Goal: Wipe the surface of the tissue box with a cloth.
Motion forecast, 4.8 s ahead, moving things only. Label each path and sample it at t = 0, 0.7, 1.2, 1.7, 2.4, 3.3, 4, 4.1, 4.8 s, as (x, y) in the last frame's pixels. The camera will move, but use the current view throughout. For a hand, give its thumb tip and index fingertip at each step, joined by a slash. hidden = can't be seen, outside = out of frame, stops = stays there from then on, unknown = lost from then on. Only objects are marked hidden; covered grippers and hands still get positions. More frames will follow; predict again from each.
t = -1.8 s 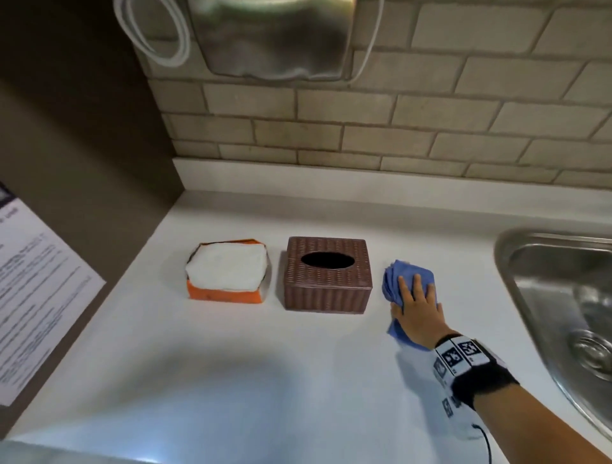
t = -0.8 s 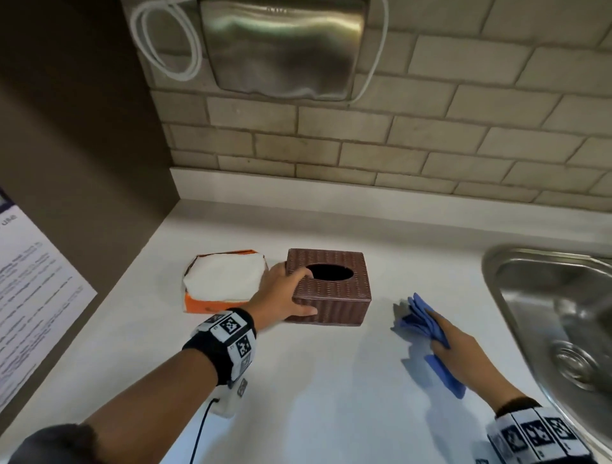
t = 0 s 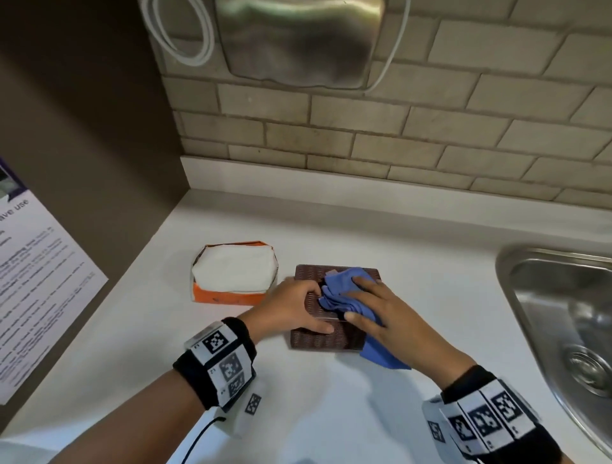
blue cloth: (358, 308) (359, 313) (367, 315) (359, 292) (328, 286) (321, 288) (368, 280) (384, 274) (361, 292)
brown woven tissue box: (333, 308) (335, 311) (339, 309) (337, 307) (345, 307) stops
left hand: (333, 330)/(324, 301) (322, 298)/(318, 270) (313, 297)/(300, 268) (312, 298)/(301, 269) (313, 298)/(303, 268) (311, 301)/(309, 276) (314, 303)/(303, 278) (316, 295)/(304, 273) (322, 286)/(316, 260)
right hand: (348, 314)/(339, 290) (350, 336)/(350, 297) (366, 342)/(359, 308) (340, 295)/(347, 271) (318, 305)/(312, 280) (316, 298)/(305, 277) (380, 256)/(377, 273) (393, 252)/(386, 271) (342, 319)/(340, 292)

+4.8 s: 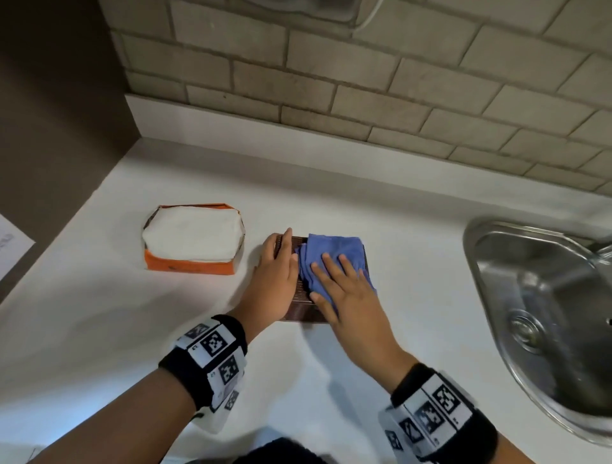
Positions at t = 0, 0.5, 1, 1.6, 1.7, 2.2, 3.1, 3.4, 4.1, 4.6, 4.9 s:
blue cloth: (335, 263) (358, 271) (358, 279) (353, 264) (355, 265) (367, 266) (343, 248) (339, 251) stops
left hand: (293, 255)/(288, 227) (294, 254)/(287, 227) (295, 255)/(290, 227) (305, 259)/(293, 227) (311, 281)/(293, 230) (314, 301)/(303, 248) (306, 305)/(293, 249) (313, 303)/(296, 246) (298, 289)/(290, 251) stops
right hand: (313, 292)/(312, 262) (344, 299)/(348, 268) (350, 274)/(353, 253) (349, 257)/(345, 240) (354, 256)/(346, 239) (372, 240)/(349, 245) (332, 253)/(325, 233) (326, 263)/(320, 237) (324, 287)/(322, 250) (326, 299)/(325, 257) (313, 298)/(317, 257)

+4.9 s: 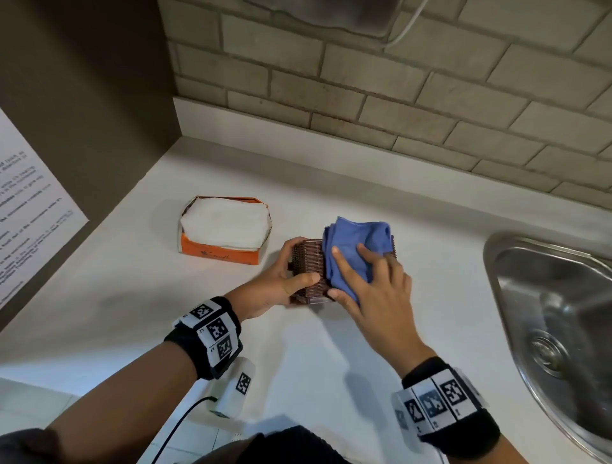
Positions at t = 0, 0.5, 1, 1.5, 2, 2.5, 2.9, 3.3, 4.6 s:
blue cloth: (359, 251) (379, 244) (356, 250) (345, 249) (377, 257) (392, 261) (384, 281) (428, 249) (391, 269)
brown woven tissue box: (339, 272) (337, 269) (345, 270) (347, 266) (339, 263) (339, 259) (342, 265) (339, 254) (355, 266)
left hand: (319, 275)/(311, 242) (319, 275)/(312, 241) (318, 275)/(313, 242) (321, 276)/(313, 241) (321, 271)/(309, 239) (320, 269)/(308, 239) (323, 276)/(311, 243) (305, 270)/(304, 241) (362, 309)/(340, 231)
right hand: (333, 288)/(339, 251) (357, 266)/(366, 233) (329, 280)/(336, 243) (326, 279)/(330, 243) (356, 285)/(367, 251) (379, 269)/(390, 241) (388, 263)/(391, 238) (452, 226)/(421, 205) (390, 256)/(389, 222)

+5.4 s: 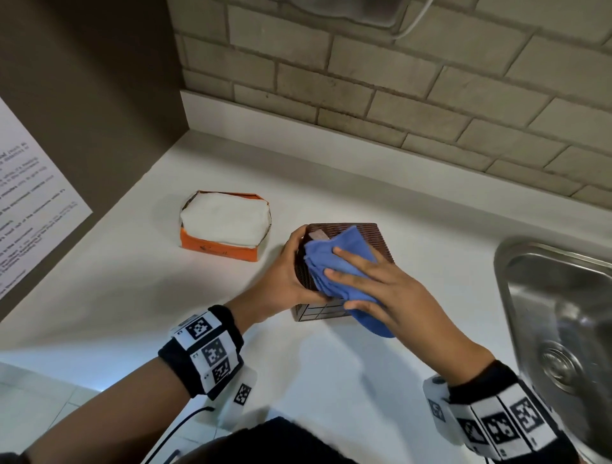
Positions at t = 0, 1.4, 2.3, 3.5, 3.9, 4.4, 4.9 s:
blue cloth: (344, 268) (370, 261) (370, 270) (385, 279) (354, 281) (354, 278) (391, 277)
brown woven tissue box: (340, 271) (331, 271) (332, 273) (349, 277) (343, 286) (339, 283) (335, 283)
left hand: (328, 299)/(318, 230) (337, 286)/(317, 230) (332, 294)/(317, 232) (333, 285)/(316, 222) (329, 290)/(323, 248) (318, 281)/(310, 250) (323, 284)/(313, 252)
right hand: (346, 302)/(327, 269) (360, 256)/(348, 226) (364, 260)/(352, 233) (363, 317)/(380, 225) (323, 329)/(337, 256) (330, 320)/(343, 257) (379, 288)/(385, 251)

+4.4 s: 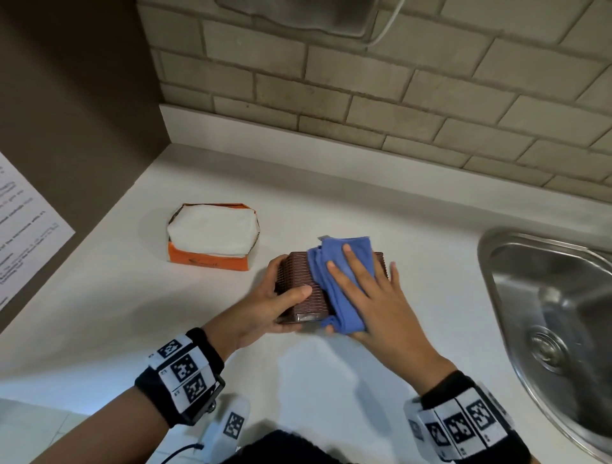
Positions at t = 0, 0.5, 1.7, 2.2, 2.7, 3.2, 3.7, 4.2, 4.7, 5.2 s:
blue cloth: (344, 279) (380, 276) (429, 282) (427, 284) (396, 297) (413, 248) (335, 264) (408, 272) (416, 289) (420, 292)
brown woven tissue box: (330, 286) (326, 286) (348, 283) (341, 251) (361, 235) (350, 243) (341, 263) (334, 281) (309, 281) (323, 272)
flat brown tissue box lid: hidden hidden hidden hidden (367, 240) (355, 246) (345, 265) (337, 283) (313, 283) (337, 292)
left hand: (310, 286)/(300, 256) (314, 288)/(303, 257) (299, 313)/(294, 233) (286, 271)/(319, 253) (302, 225)/(359, 239) (306, 234)/(362, 264) unknown
right hand: (323, 322)/(332, 260) (369, 288)/(372, 251) (428, 247)/(398, 253) (429, 238)/(404, 236) (413, 247)/(398, 241) (389, 266)/(403, 224) (303, 304)/(291, 260) (407, 246)/(399, 237) (384, 305)/(399, 273) (401, 251)/(371, 265)

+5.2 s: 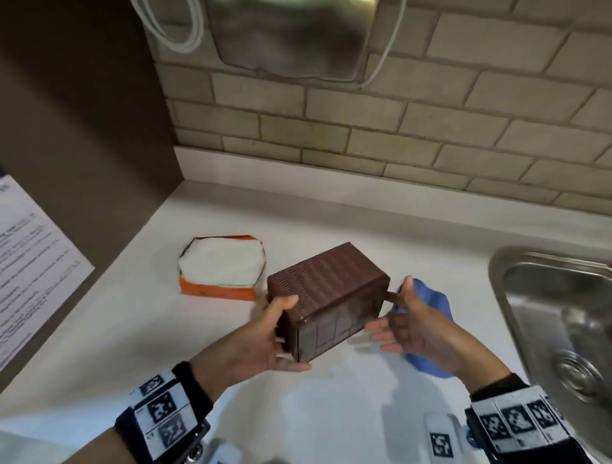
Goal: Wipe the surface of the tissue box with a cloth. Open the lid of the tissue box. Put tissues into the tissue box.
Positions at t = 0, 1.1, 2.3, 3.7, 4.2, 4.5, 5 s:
brown woven tissue box: (327, 300) (340, 296) stops
flat brown tissue box lid: (342, 320) (341, 284) (341, 283) (354, 402) (346, 409) (331, 399) (331, 399)
left hand: (302, 297)/(305, 306) (298, 282)/(300, 288) (326, 317)/(306, 260) (278, 338)/(260, 292) (227, 324)/(236, 313) (196, 258)/(199, 248) (213, 255)/(192, 253)
right hand: (404, 277)/(375, 292) (379, 297)/(380, 290) (368, 305)/(373, 294) (374, 351)/(365, 365) (334, 370)/(328, 350) (244, 266)/(250, 252) (228, 260)/(248, 274)

